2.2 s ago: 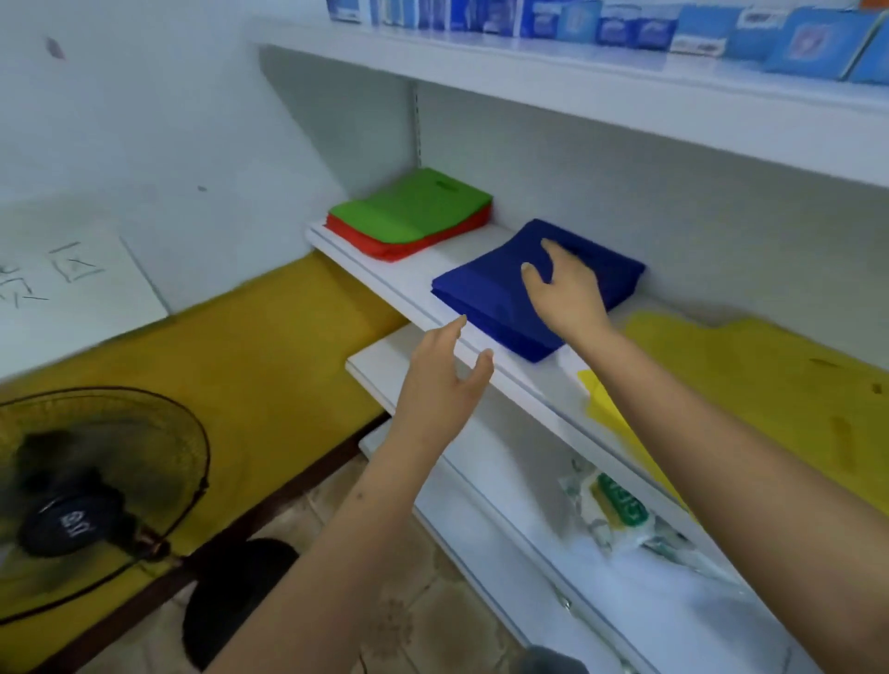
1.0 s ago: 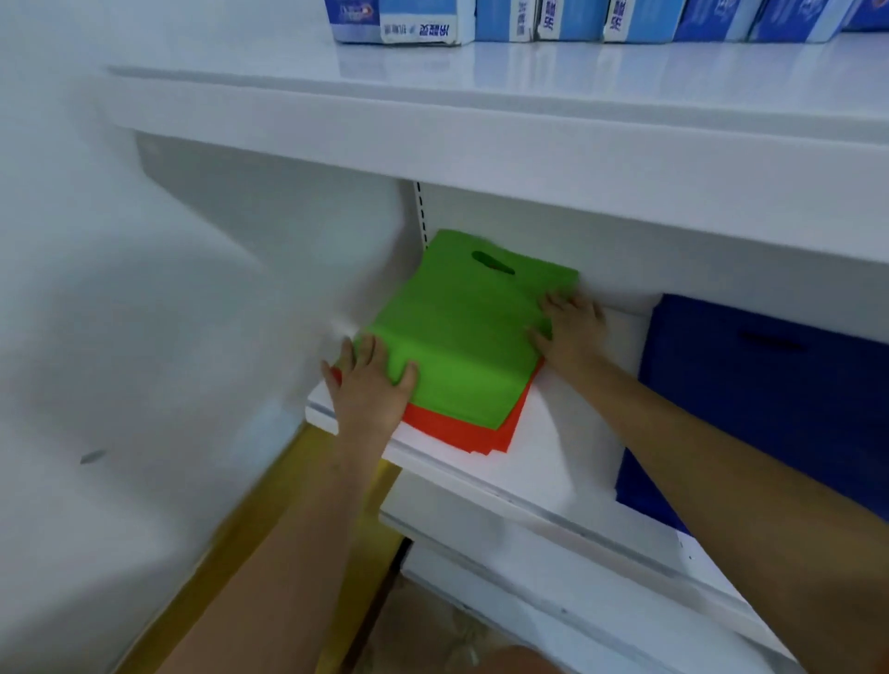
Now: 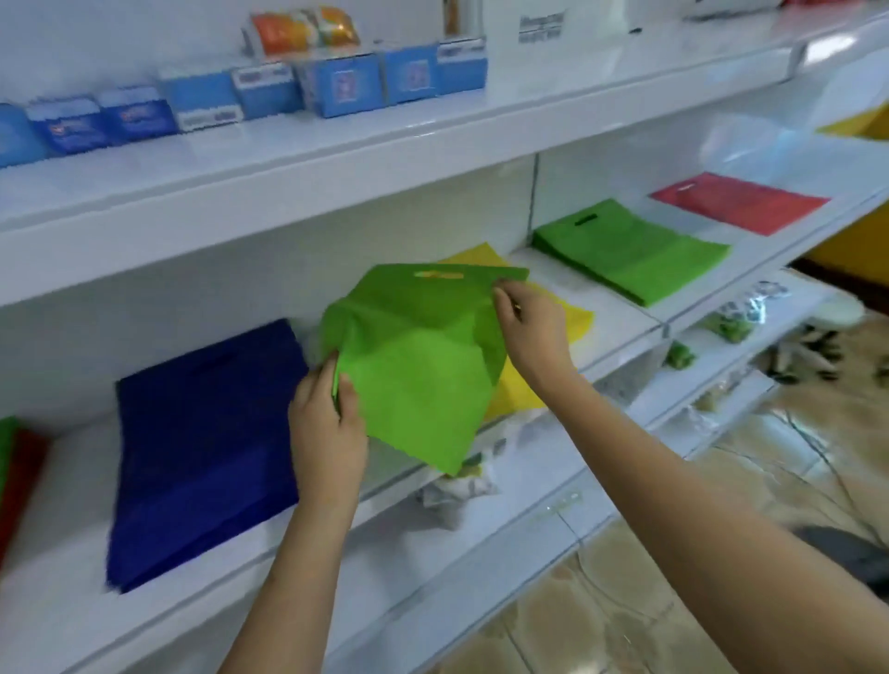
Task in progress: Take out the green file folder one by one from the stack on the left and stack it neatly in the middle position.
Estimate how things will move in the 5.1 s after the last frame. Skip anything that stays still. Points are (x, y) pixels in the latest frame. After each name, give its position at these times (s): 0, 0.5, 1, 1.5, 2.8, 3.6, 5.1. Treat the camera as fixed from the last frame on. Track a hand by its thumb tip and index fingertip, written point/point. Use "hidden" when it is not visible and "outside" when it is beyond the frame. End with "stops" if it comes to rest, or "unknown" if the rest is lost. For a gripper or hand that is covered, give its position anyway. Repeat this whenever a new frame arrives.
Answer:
green bag-style folder with handle slot: (421, 359) (644, 286) (667, 239) (677, 250) (644, 249) (634, 238) (634, 238)
green bag-style folder with handle slot: (6, 445) (6, 445) (6, 445) (6, 445) (6, 445) (6, 445) outside
left hand: (341, 378)/(338, 353) (586, 280)/(576, 272) (646, 238)/(619, 256) (658, 282)/(631, 270) (652, 275)/(625, 261) (581, 304)/(536, 300) outside
right hand: (500, 296)/(495, 290) (721, 270)/(715, 247) (710, 219)/(720, 190) (680, 193)/(675, 181) (626, 232)/(618, 211) (494, 257)/(480, 234) outside/(7, 436)

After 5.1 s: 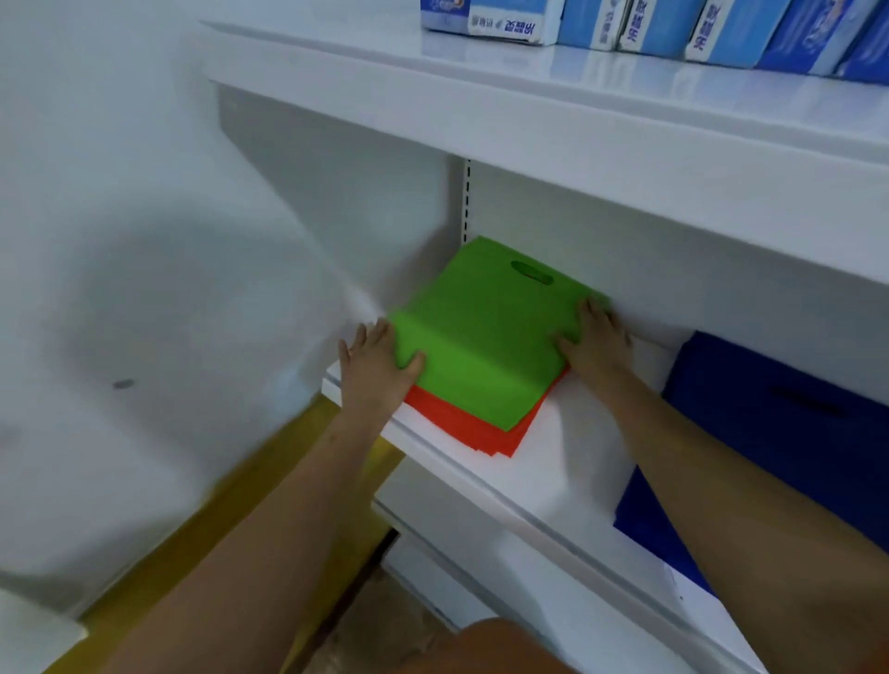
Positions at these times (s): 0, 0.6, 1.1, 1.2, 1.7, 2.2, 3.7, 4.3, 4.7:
green bag-style folder with handle slot: (489, 331) (513, 324) outside outside hidden hidden outside outside outside
left hand: (423, 350)/(390, 322) (453, 330)/(458, 325) outside outside outside outside unknown
right hand: (552, 333)/(586, 300) (619, 331)/(610, 323) outside outside unknown

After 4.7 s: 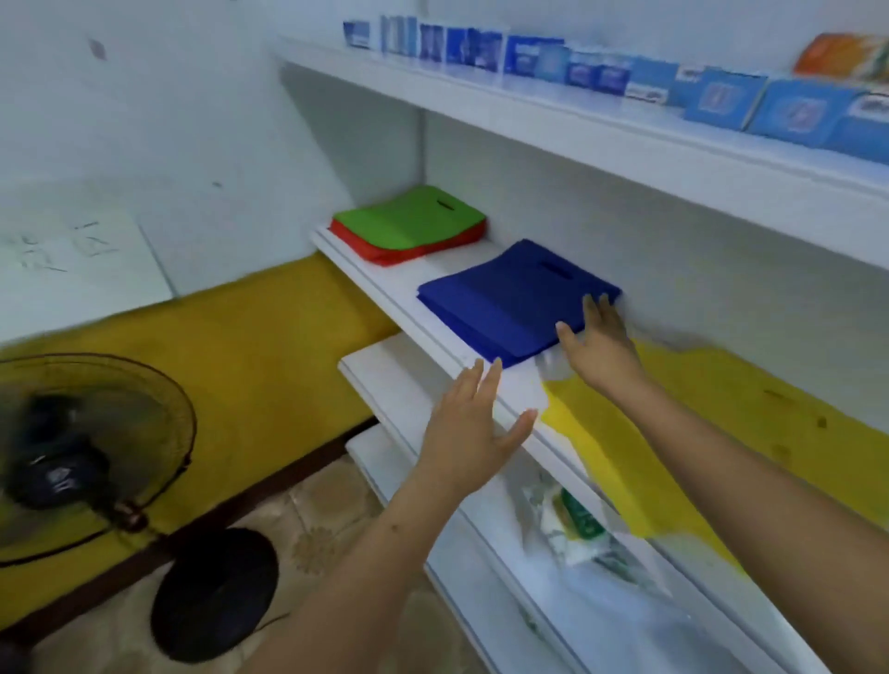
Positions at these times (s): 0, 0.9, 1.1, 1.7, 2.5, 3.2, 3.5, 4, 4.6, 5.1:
green bag-style folder with handle slot: (411, 218) (411, 218) (411, 218) (396, 223) (749, 474) outside outside outside outside outside
left hand: (533, 410)/(494, 354) (348, 245)/(331, 226) (357, 219)/(342, 200) (364, 217)/(369, 212) (638, 440)/(649, 436) outside outside outside outside outside
right hand: (560, 323)/(590, 296) (418, 227)/(454, 214) (418, 226)/(461, 209) (431, 228)/(433, 232) (852, 601)/(888, 588) outside outside outside outside outside

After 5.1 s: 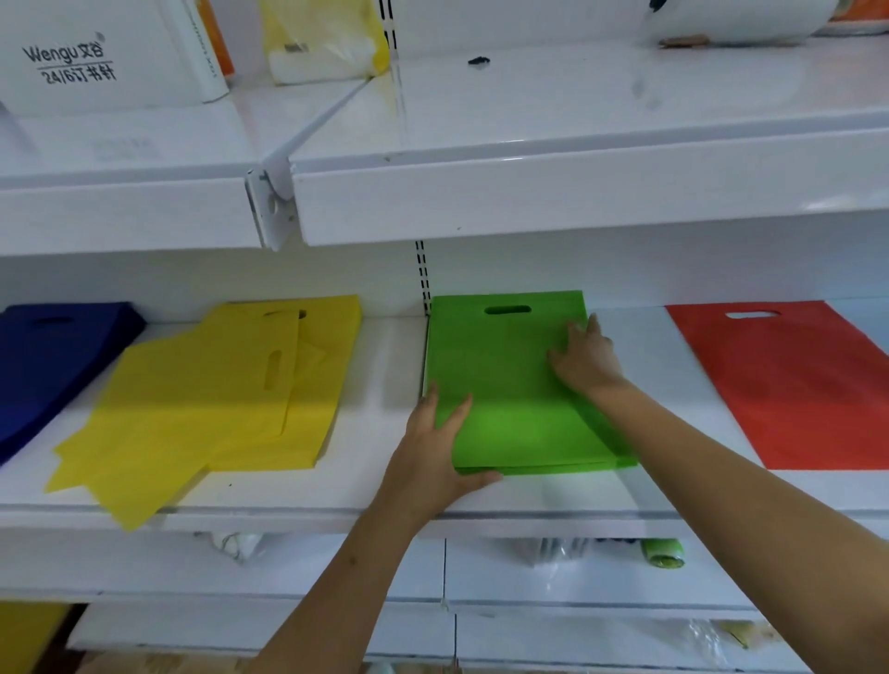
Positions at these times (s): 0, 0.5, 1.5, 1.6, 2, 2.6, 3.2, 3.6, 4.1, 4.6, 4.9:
green bag-style folder with handle slot: (517, 382) (516, 383) hidden hidden hidden hidden hidden hidden (578, 363) stops
green bag-style folder with handle slot: hidden hidden outside outside outside outside outside outside (113, 412) (378, 456) (492, 429)
left hand: (503, 473)/(467, 388) (499, 469)/(462, 384) outside outside outside outside outside outside outside (224, 439)/(256, 398) (359, 403)/(387, 364)
right hand: (554, 351)/(571, 323) (542, 337)/(568, 309) outside outside outside outside outside outside (51, 428)/(94, 406) (354, 512)/(395, 493) (511, 458)/(544, 444)

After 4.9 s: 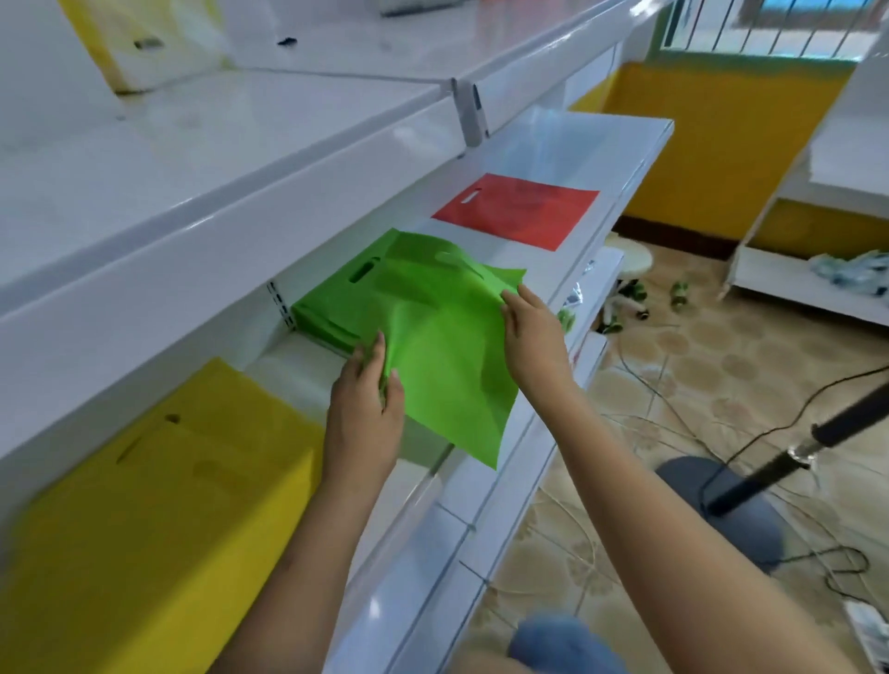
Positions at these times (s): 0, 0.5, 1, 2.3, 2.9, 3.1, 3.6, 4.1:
green bag-style folder with handle slot: (444, 341) (419, 325) (398, 331) (367, 330) stops
left hand: (391, 370)/(377, 331) (437, 351)/(417, 331) (497, 335)/(462, 317) (483, 339)/(400, 314) outside outside unknown
right hand: (507, 306)/(506, 291) (442, 245)/(439, 247) (419, 261)/(401, 226) (412, 280)/(407, 244) outside outside unknown

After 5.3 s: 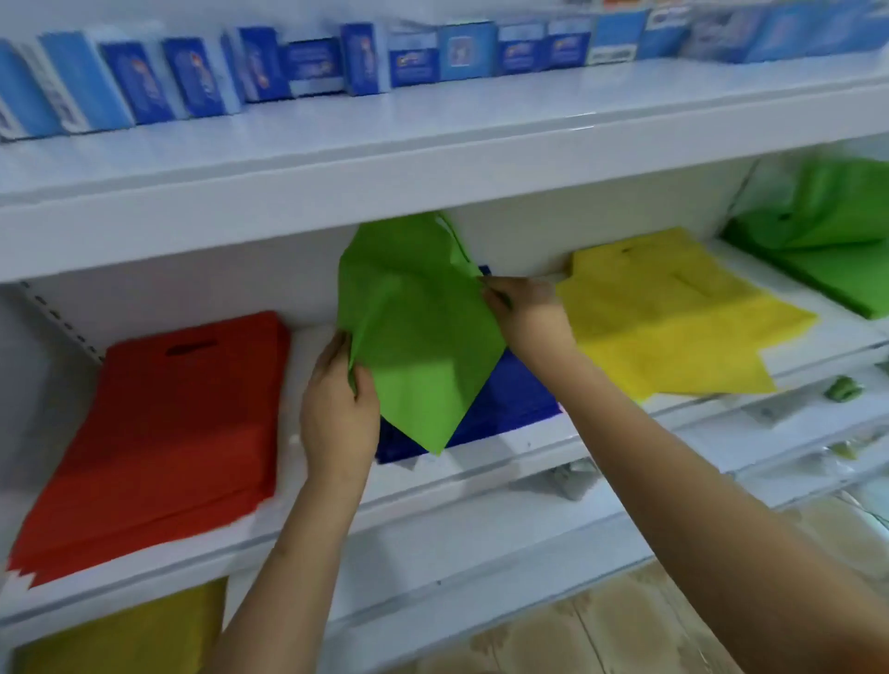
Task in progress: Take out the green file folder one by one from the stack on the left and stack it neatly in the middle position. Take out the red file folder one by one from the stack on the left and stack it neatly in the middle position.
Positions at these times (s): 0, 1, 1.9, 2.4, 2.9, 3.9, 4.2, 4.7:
green bag-style folder with handle slot: (417, 327) outside (874, 257) (881, 254) (870, 257) hidden hidden hidden
left hand: (355, 364)/(354, 332) (853, 257)/(848, 252) outside outside/(851, 272) (883, 289)/(842, 279) (630, 378)/(569, 373) (450, 454)/(395, 454) (160, 491)/(89, 508)
right hand: (488, 291)/(482, 294) outside (853, 229)/(835, 213) outside outside (595, 283)/(573, 242) (438, 315)/(420, 271) (234, 371)/(250, 319)

